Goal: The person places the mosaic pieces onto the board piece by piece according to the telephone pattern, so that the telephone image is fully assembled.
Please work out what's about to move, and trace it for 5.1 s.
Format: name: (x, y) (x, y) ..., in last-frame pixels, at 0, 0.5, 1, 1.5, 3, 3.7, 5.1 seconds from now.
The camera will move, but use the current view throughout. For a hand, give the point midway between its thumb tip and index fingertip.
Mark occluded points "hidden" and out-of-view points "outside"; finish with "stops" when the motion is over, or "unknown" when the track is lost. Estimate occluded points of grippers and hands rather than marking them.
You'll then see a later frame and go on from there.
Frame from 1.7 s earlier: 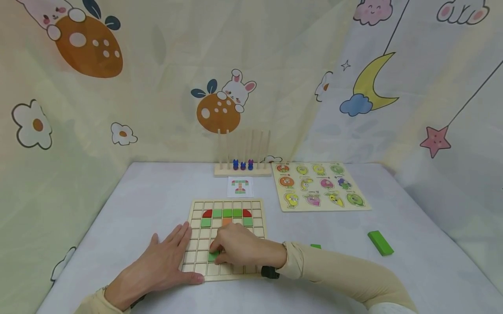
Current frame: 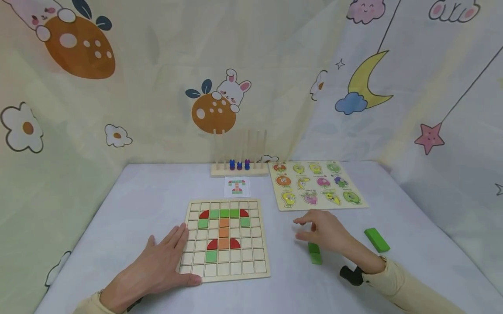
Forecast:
green square tile: (314, 249) (313, 248) (310, 245) (285, 245) (224, 256) stops
right hand: (297, 232) (314, 251) (309, 248) (284, 248) (220, 262) (221, 261) (285, 249)

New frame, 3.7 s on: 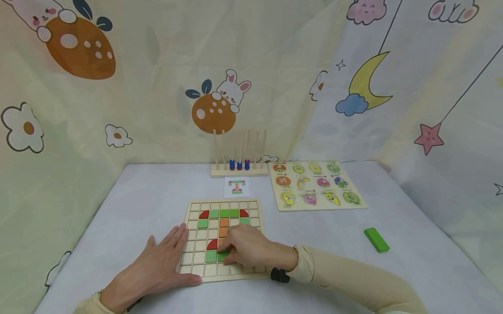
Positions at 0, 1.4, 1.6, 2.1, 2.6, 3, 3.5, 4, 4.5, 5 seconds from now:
light green square tile: hidden hidden hidden (318, 256) (314, 256) (308, 255) (280, 256) (247, 255) (236, 254) (235, 255)
right hand: (220, 261) (285, 249) (300, 257) (315, 261) (314, 261) (306, 262) (280, 259) (246, 258) (233, 257) (233, 260)

